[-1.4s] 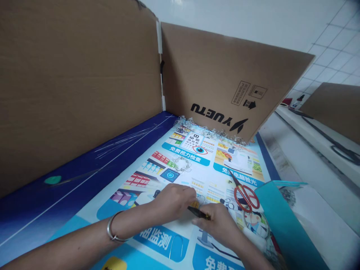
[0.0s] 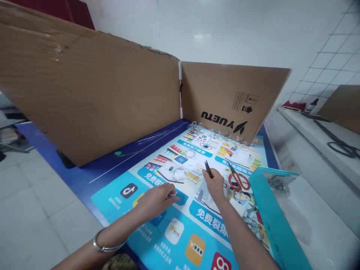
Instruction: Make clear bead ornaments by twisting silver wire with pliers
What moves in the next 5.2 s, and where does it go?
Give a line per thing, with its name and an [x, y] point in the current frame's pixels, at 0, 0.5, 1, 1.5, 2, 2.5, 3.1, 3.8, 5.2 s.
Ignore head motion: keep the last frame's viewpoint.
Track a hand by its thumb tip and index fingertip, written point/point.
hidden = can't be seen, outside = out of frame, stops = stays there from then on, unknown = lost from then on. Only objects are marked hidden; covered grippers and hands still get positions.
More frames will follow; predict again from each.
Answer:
needle-nose pliers: [209, 170] [208, 171] [207, 171] [205, 171] [202, 172] [204, 169] [201, 172] [193, 177] [197, 173]
short silver wire piece: hidden hidden hidden hidden [185, 180] [201, 169] [199, 175] [197, 172] [192, 171]
left hand: [176, 196]/[172, 195] [177, 197]/[176, 199] [180, 195]/[179, 196] [179, 191]/[178, 194] [180, 175]/[183, 177] [198, 158]/[197, 161] [194, 167]/[195, 169] [191, 160]/[190, 164] [190, 159]/[188, 163]
right hand: [205, 172]/[207, 169] [204, 174]/[206, 169] [203, 173]/[205, 169] [201, 174]/[204, 171] [198, 173]/[200, 177] [200, 169]/[200, 173] [195, 172]/[196, 176] [188, 176]/[193, 181] [200, 173]/[199, 169]

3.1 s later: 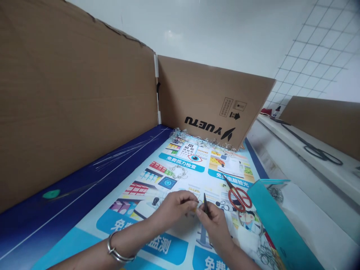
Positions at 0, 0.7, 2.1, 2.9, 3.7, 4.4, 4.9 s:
needle-nose pliers: [206, 208] [197, 219] [198, 206] [200, 213] [199, 216] [194, 214] [192, 219]
short silver wire piece: [199, 205] [195, 200] [187, 199] [189, 201] [188, 202] [185, 209] [185, 212]
left hand: [196, 203]/[198, 206] [192, 194]/[190, 200] [189, 190]/[186, 196] [190, 193]/[188, 198] [187, 196]/[185, 203] [187, 200]/[184, 207] [189, 205]/[185, 211]
right hand: [198, 210]/[199, 214] [189, 218]/[197, 226] [203, 206]/[201, 200] [194, 222]/[204, 225] [192, 225]/[196, 230] [201, 212]/[196, 203] [200, 216]/[195, 209]

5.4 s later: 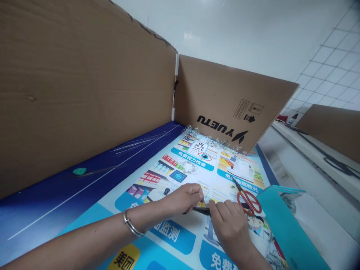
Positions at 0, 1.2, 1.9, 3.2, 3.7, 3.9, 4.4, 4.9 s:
needle-nose pliers: [206, 211] [205, 212] [205, 224] hidden hidden hidden [199, 182] [193, 186]
left hand: [205, 195]/[202, 202] [202, 192]/[197, 200] [197, 208]/[196, 211] [179, 217]/[178, 227] unknown
right hand: [214, 210]/[210, 202] [211, 213]/[208, 210] [198, 232]/[209, 236] unknown

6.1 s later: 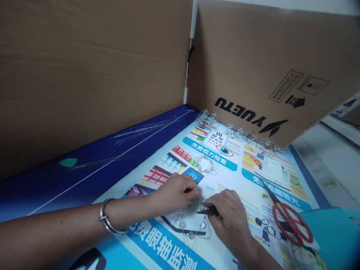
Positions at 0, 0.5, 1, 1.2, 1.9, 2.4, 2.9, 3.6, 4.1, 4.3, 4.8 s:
needle-nose pliers: [211, 210] [214, 209] [218, 203] [218, 203] [218, 203] [217, 203] [228, 201] [208, 210] stops
left hand: [199, 192]/[192, 200] [199, 193]/[193, 201] [199, 198]/[201, 200] [201, 198]/[203, 200] [200, 197]/[208, 200] [201, 197]/[205, 202] [197, 192]/[200, 196] [195, 194]/[198, 199] stops
right hand: [213, 208]/[207, 207] [213, 209]/[207, 206] [214, 204]/[212, 205] [213, 204]/[211, 204] [213, 204]/[211, 204] [211, 203]/[209, 202] [222, 205]/[220, 193] [217, 215]/[215, 212] [221, 216]/[216, 216] [221, 216]/[217, 215] [223, 216]/[219, 216]

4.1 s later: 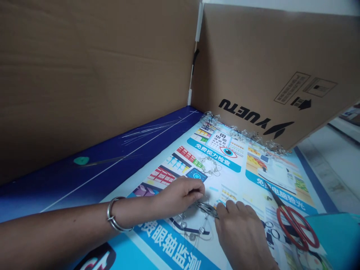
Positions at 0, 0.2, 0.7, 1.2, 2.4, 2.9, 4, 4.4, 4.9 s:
needle-nose pliers: [210, 210] [211, 210] [212, 209] [212, 208] [212, 205] [212, 205] [214, 208] [223, 218] [218, 210]
left hand: [201, 192]/[201, 200] [201, 193]/[202, 200] [201, 195]/[203, 200] [203, 193]/[204, 198] [201, 190]/[204, 195] [204, 193]/[203, 199] [196, 200]/[203, 207] [200, 194]/[203, 200] [203, 199]/[207, 207]
right hand: [224, 217]/[220, 217] [225, 217]/[221, 216] [226, 217]/[223, 216] [227, 216]/[223, 216] [225, 212]/[222, 212] [226, 212]/[223, 212] [227, 213]/[223, 216] [226, 221]/[229, 224] [228, 212]/[230, 218]

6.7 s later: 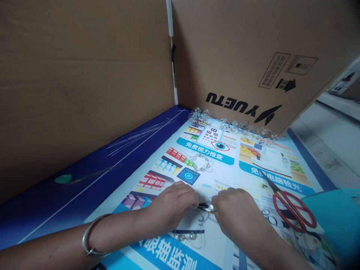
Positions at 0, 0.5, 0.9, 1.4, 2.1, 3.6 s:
needle-nose pliers: [208, 207] [208, 206] [210, 232] outside outside [186, 265]
clear bead and wire ring ornament: [190, 222] [189, 222] [183, 228] [169, 242] [173, 239] [170, 236]
left hand: [185, 203]/[194, 210] [190, 202]/[193, 209] [180, 203]/[183, 206] [176, 209]/[182, 207] [183, 214]/[184, 218] [183, 211]/[179, 215]
right hand: [224, 207]/[221, 213] [222, 206]/[220, 211] [219, 232]/[219, 232] [184, 266]/[176, 249] [185, 257]/[179, 246] [192, 250]/[182, 239]

